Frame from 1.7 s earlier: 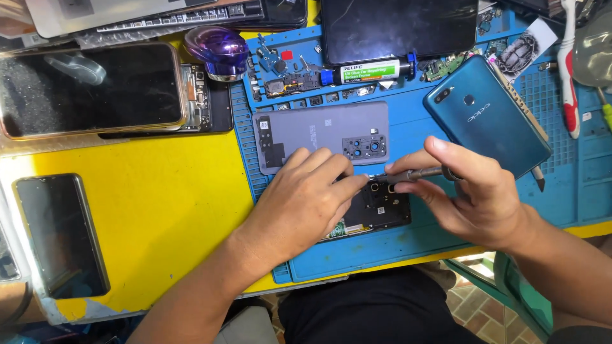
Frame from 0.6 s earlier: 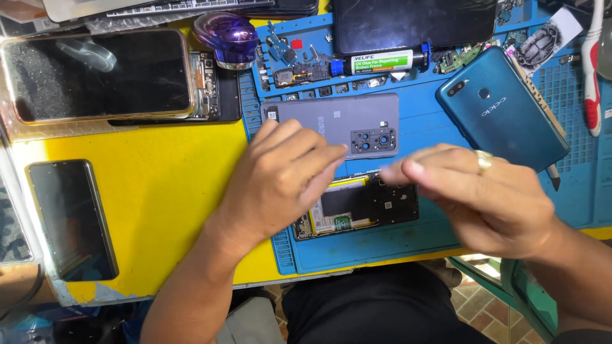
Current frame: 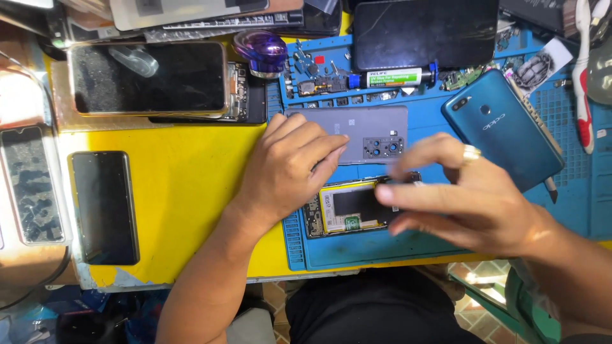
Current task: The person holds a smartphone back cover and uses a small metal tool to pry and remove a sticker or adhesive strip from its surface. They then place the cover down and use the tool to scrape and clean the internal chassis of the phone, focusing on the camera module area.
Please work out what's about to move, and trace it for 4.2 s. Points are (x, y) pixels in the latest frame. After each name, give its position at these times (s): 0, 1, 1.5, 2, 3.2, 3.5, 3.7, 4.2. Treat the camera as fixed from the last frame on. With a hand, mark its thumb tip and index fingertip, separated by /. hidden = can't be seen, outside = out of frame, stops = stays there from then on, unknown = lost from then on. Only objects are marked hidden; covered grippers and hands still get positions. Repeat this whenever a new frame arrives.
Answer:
grey precision screwdriver: (406, 180) hidden hidden hidden hidden (432, 176) (433, 177) (441, 174)
glossy purple dome-shaped gadget: (262, 52) (274, 57) (509, 37) hidden hidden hidden hidden hidden
left hand: (344, 145)/(346, 142) (265, 81)/(284, 27) (476, 70)/outside outside (374, 184)/(369, 180) (373, 183)/(367, 180) (377, 192)/(372, 180) (378, 180)/(366, 185)
right hand: (395, 228)/(382, 189) (401, 220)/(400, 189) (412, 216)/(408, 203) (441, 214)/(417, 199) (434, 188)/(416, 175) (424, 180)/(436, 153) (432, 181)/(440, 152) (436, 177)/(440, 151)

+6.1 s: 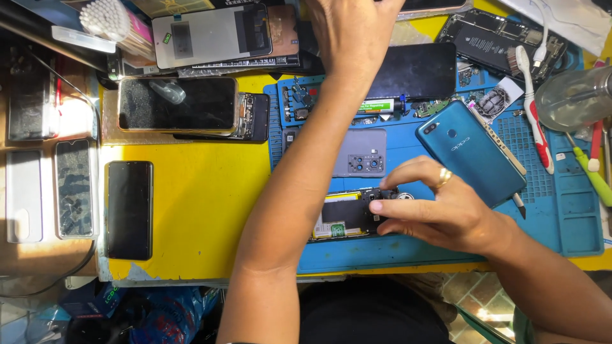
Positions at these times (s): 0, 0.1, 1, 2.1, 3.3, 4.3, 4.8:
grey precision screwdriver: (400, 196) (408, 195) (386, 180) (428, 182) (406, 183) (418, 187) (423, 190)
right hand: (388, 222)/(375, 206) (404, 198)/(383, 198) (397, 196)/(387, 175) (422, 190)/(436, 153) (411, 197)/(407, 182) (415, 198)/(413, 185) (414, 202)/(413, 186)

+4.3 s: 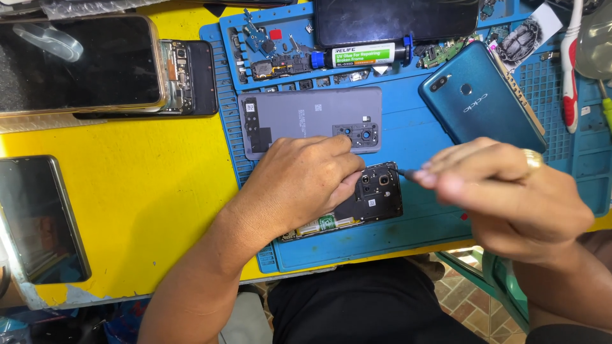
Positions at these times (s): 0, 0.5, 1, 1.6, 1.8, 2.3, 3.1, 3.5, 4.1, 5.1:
grey precision screwdriver: (440, 183) (447, 190) (446, 179) (431, 182) (433, 179) (457, 179) (445, 209) (444, 214) (446, 210) (457, 225)
left hand: (357, 174)/(351, 173) (357, 175)/(350, 173) (356, 174)/(349, 173) (356, 174)/(349, 173) (356, 174)/(351, 172) (355, 174)/(346, 175) (357, 172)/(345, 174) (356, 173)/(346, 175) (356, 173)/(346, 174) (386, 191)/(382, 202)
right hand: (433, 195)/(436, 184) (432, 202)/(437, 186) (442, 191)/(455, 172) (429, 213)/(447, 175) (422, 205)/(456, 161) (454, 179)/(486, 161) (421, 223)/(447, 212) (433, 235)/(439, 230) (441, 228)/(447, 223) (461, 239)/(458, 238)

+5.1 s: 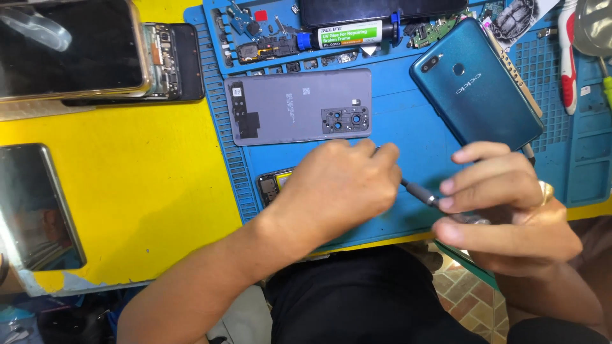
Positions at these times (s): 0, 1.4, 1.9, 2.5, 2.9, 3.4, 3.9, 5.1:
grey precision screwdriver: (444, 206) (476, 175) (395, 228) (386, 250) (387, 242) (382, 247) (404, 248) (439, 233)
left hand: (377, 177)/(372, 188) (287, 98)/(280, 100) (349, 195)/(335, 183) (335, 174)/(326, 164) (294, 132)/(281, 135) (298, 129)/(280, 130) (358, 205)/(354, 214) (357, 211)/(355, 218)
right hand: (448, 221)/(444, 220) (459, 180)/(541, 150) (399, 227)/(416, 226) (383, 274)/(376, 256) (401, 264)/(394, 261) (384, 271)/(388, 261) (399, 263)/(406, 263) (458, 231)/(491, 245)

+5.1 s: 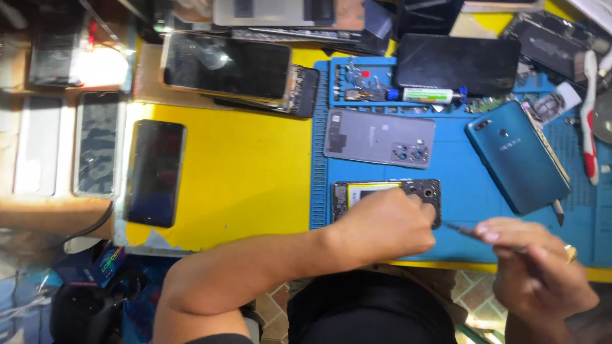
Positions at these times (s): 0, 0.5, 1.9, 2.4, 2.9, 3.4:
grey precision screwdriver: (488, 239) (476, 249) (466, 239) (452, 227) (477, 236) (489, 226)
left hand: (407, 229)/(404, 235) (408, 199)/(393, 202) (407, 198)/(392, 202) (406, 209)/(402, 217) (418, 222)/(413, 238) (429, 225)/(417, 243)
right hand: (501, 244)/(532, 243) (469, 254)/(504, 245) (460, 257)/(467, 247) (472, 248)/(483, 235) (486, 254)/(498, 248) (510, 242)/(530, 227)

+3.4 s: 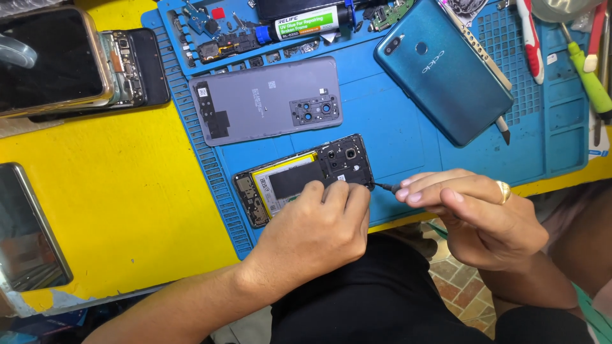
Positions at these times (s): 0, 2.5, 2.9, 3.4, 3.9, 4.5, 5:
grey precision screwdriver: (406, 192) hidden (400, 211) (405, 208) (400, 205) (403, 204) (403, 196)
left hand: (347, 199)/(342, 222) (344, 343)/outside (336, 209)/(337, 175) (349, 188)/(344, 176) (321, 129)/(311, 127) (315, 129)/(305, 128) (315, 132)/(308, 128)
right hand: (436, 201)/(448, 190) (406, 218)/(385, 223) (407, 206)/(382, 220) (393, 229)/(396, 222) (393, 233)/(397, 215) (401, 231)/(403, 218) (395, 217)/(410, 199)

